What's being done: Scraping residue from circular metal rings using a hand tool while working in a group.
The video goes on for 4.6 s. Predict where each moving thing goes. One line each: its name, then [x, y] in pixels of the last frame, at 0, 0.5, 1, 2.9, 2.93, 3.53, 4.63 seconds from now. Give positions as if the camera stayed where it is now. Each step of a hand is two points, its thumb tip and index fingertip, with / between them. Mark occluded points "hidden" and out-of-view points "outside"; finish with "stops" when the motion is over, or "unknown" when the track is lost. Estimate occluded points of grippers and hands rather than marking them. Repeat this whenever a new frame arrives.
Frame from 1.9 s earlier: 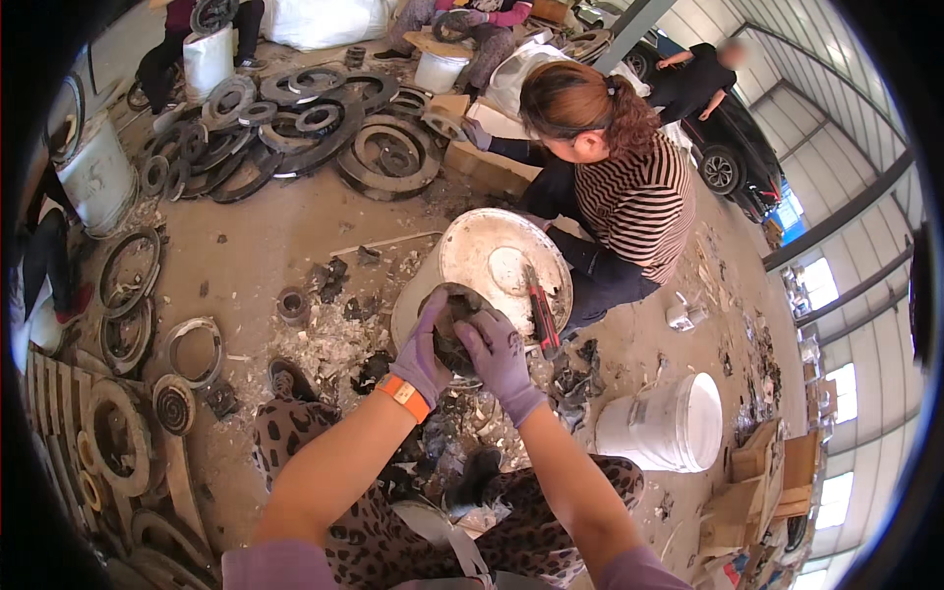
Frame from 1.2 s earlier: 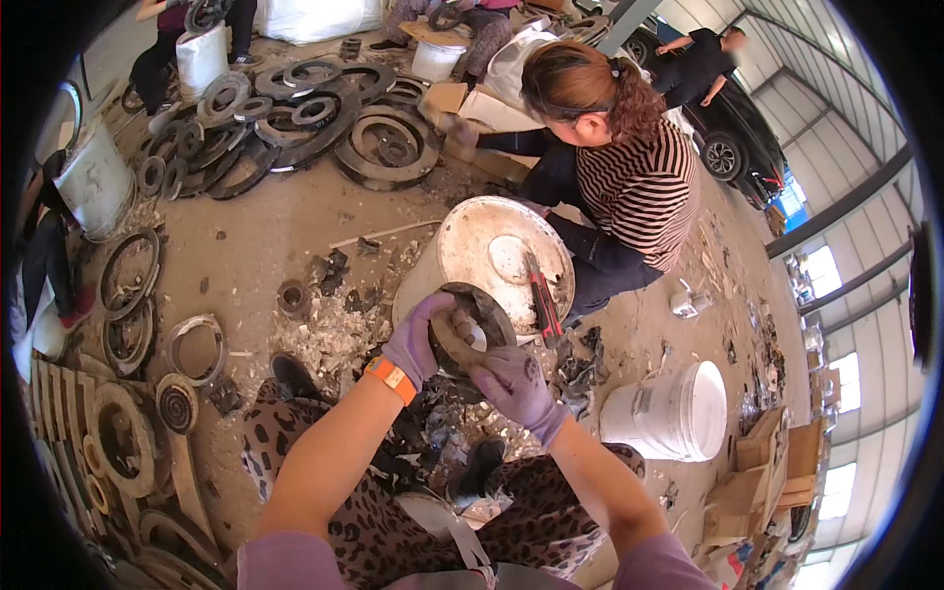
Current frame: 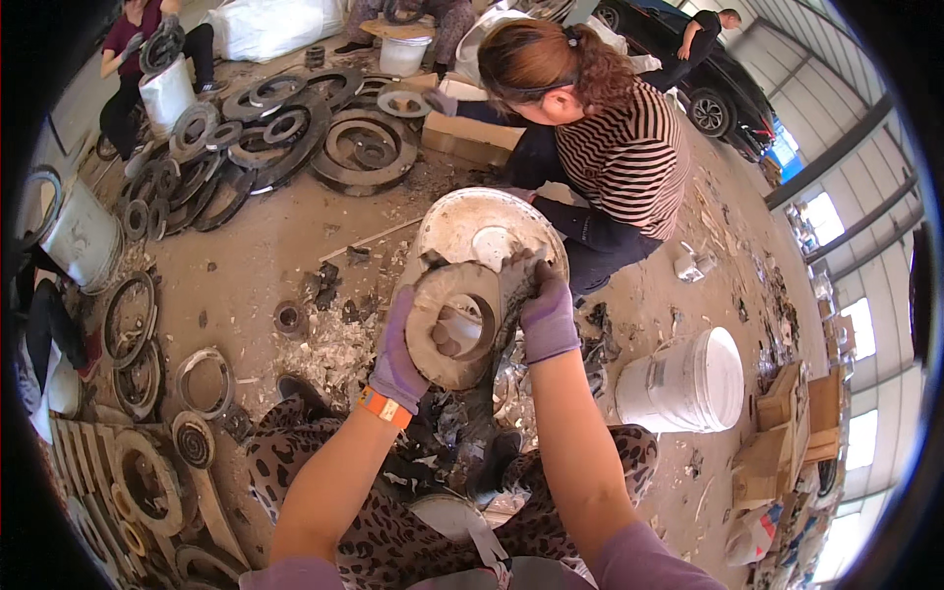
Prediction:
thick metal ring with a white face: [456, 326] [432, 290] [425, 293] [449, 290] [446, 289] [443, 279] [441, 268]
black plastic wrapping: [516, 280] [500, 233] [513, 255] [471, 267] [466, 264] [460, 245] [457, 235]
left hand: [405, 291]/[438, 298] [400, 282]/[412, 269] [341, 275]/[396, 261] [424, 235]/[463, 233] [420, 232]/[460, 231] [405, 227]/[436, 219] [400, 222]/[436, 215]
right hand: [537, 254]/[519, 245] [474, 268]/[490, 272] [541, 267]/[514, 254] [538, 271]/[554, 255] [536, 284]/[557, 263] [478, 288]/[483, 280] [479, 294]/[493, 262]

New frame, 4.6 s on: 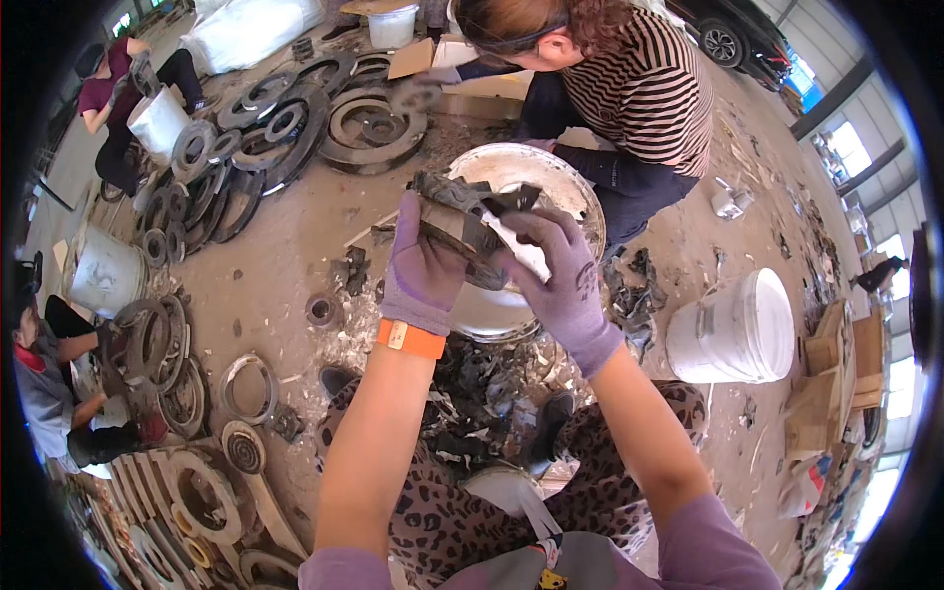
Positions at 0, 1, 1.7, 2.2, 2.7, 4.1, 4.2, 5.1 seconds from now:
thick metal ring with a white face: [457, 239] [453, 242] [459, 236] [458, 241] [462, 242] [448, 281] [447, 284] [444, 293]
red and black utility knife: hidden [557, 240] [554, 258] [516, 275] [498, 253] [541, 255] [549, 266] [505, 310]
black plastic wrapping: [469, 199] [453, 197] [457, 189] [457, 191] [452, 186] [434, 234] [434, 236] [430, 243]
left hand: [406, 196]/[444, 181] [386, 203]/[425, 187] [392, 198]/[432, 183] [392, 196]/[435, 180] [396, 195]/[441, 179] [391, 242]/[417, 227] [388, 245]/[417, 230] [388, 249]/[417, 237]
right hand: [502, 262]/[512, 224] [571, 233]/[580, 210] [565, 283]/[560, 270] [528, 296]/[524, 241] [507, 273]/[505, 223] [534, 270]/[546, 238] [536, 281]/[549, 245] [507, 324]/[499, 300]

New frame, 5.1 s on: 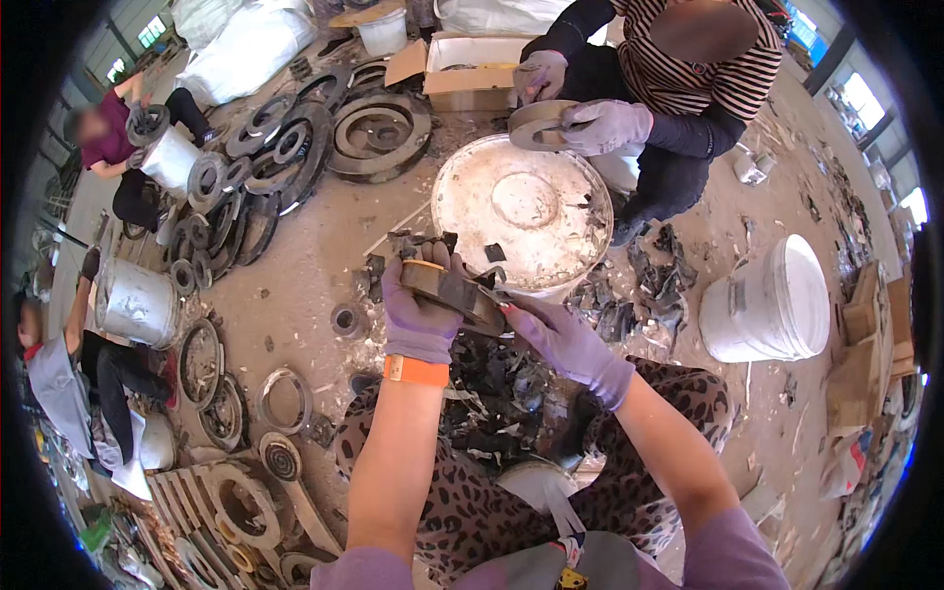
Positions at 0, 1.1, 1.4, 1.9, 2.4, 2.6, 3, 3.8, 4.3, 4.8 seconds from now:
thick metal ring with a white face: [451, 296] [481, 296] [444, 313] [451, 320] [453, 322] [443, 323] [443, 341] hidden hidden [441, 417]
red and black utility knife: [509, 310] [549, 221] [558, 232] stops
thin yellow ring: [425, 264] [464, 265] [430, 280] [447, 293] [451, 302] [444, 300] [556, 268] [712, 474] [613, 564] [631, 523]
black plastic wrapping: [432, 248] [444, 262] [449, 268] [463, 282] [464, 282] [459, 287] [544, 208] [752, 452] [621, 567] [650, 513]
left hand: [392, 258]/[417, 243] [413, 262]/[437, 251] [408, 272]/[429, 261] [395, 271]/[431, 262] [387, 276]/[416, 266] [386, 273]/[419, 259] [404, 292]/[447, 282] [510, 281]/[530, 299] [429, 352]/[438, 353] [427, 365]/[436, 382]
right hand: [510, 324]/[506, 299] [553, 235]/[554, 194] [481, 347]/[449, 297] [491, 290]/[484, 283] [487, 319]/[494, 308] [484, 324]/[486, 313] [603, 274]/[567, 280] [716, 481]/[704, 476] [623, 559]/[611, 561] [639, 526]/[629, 525]

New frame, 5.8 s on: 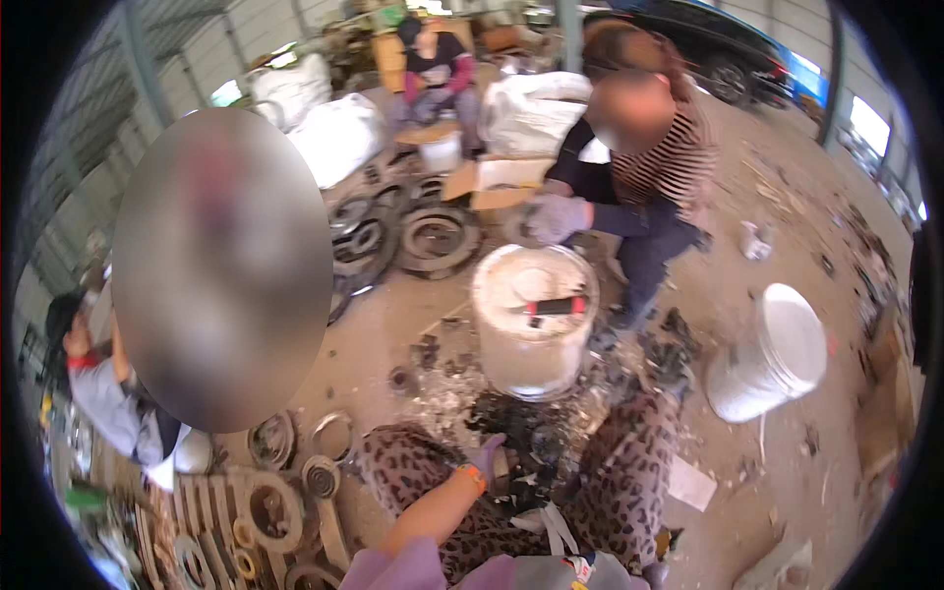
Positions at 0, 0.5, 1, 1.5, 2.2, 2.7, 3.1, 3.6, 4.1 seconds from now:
thick metal ring with a white face: [500, 469] hidden hidden hidden [456, 419] [482, 408] [502, 407] [507, 412] [504, 418]
thin yellow ring: [661, 567] [672, 568] [778, 568] [761, 551] [708, 456] hidden hidden hidden hidden
black plastic wrapping: [681, 562] [690, 564] [775, 585] [766, 549] [713, 446] [715, 475] hidden hidden hidden
dirty white rectangular tub: [777, 569] [777, 569] [777, 569] [777, 552] [720, 476] [728, 475] stops
left hand: [495, 435]/[502, 441] [526, 434]/[529, 439] [633, 394]/[630, 402] [480, 404]/[484, 404] [440, 396]/[451, 398] [438, 402]/[463, 398] [440, 405]/[474, 400] [457, 398]/[497, 399] [430, 399]/[493, 402]
right hand: [637, 562]/[647, 553] [681, 572]/[674, 577] [769, 588]/[765, 588] [765, 557]/[762, 556] [712, 476]/[708, 475] [772, 410]/[772, 402] [572, 377]/[525, 394] [552, 393]/[519, 397] [549, 397]/[517, 405]

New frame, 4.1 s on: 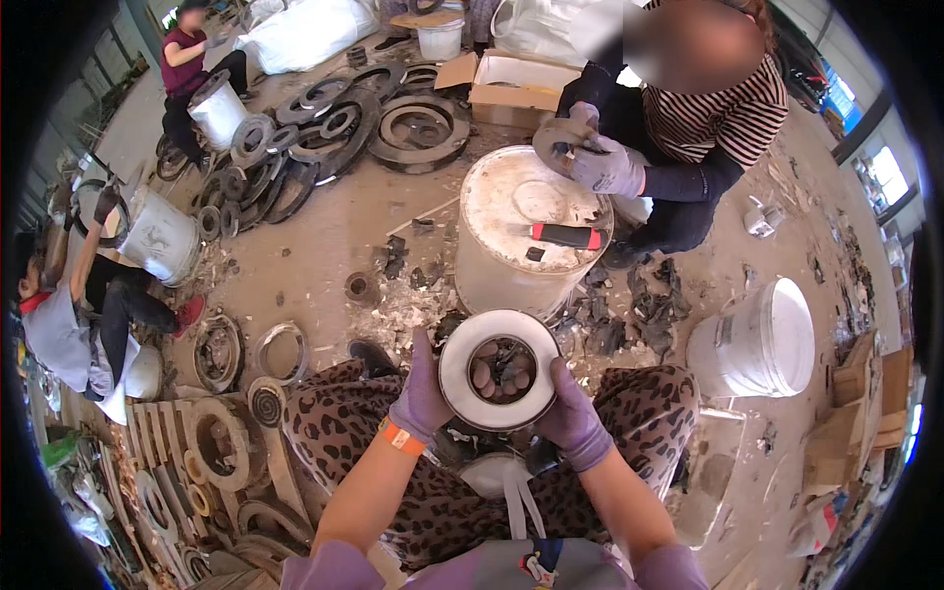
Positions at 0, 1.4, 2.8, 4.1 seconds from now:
thick metal ring with a white face: [501, 369] [517, 217] [525, 221] [525, 225]
red and black utility knife: [561, 235] [579, 213] [566, 217] [569, 220]
left hand: [412, 328]/[489, 343] [551, 165]/[508, 185] [565, 183]/[525, 188] [559, 185]/[525, 196]
right hand: [564, 357]/[519, 354] [582, 229]/[590, 228] [577, 231]/[583, 220] [566, 229]/[580, 231]

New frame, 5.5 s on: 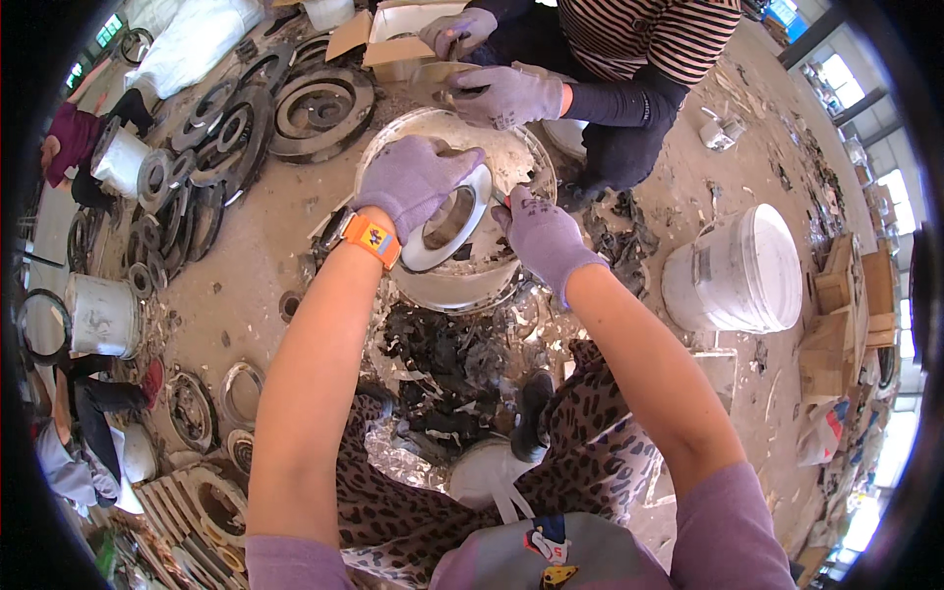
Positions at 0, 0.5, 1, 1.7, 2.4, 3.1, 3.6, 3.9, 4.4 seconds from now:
thick metal ring with a white face: [447, 218] [447, 220] [448, 220] [447, 215] [476, 222] [480, 220] [479, 219] [469, 222] [482, 217]
red and black utility knife: [506, 202] [506, 208] [506, 211] [509, 211] [521, 196] [524, 203] [523, 203] [516, 199] [531, 208]
left hand: [477, 159]/[439, 172] [481, 158]/[447, 172] [480, 160]/[442, 171] [478, 162]/[444, 176] [495, 197]/[467, 173] [493, 202]/[460, 169] [491, 198]/[461, 172] [482, 199]/[454, 172] [491, 202]/[469, 165]
right hand: [498, 212]/[521, 211] [498, 216]/[522, 216] [496, 220]/[519, 218] [499, 226]/[513, 215] [547, 228]/[547, 188] [521, 213]/[545, 191] [522, 215]/[542, 199] [516, 214]/[537, 203] [549, 216]/[551, 208]

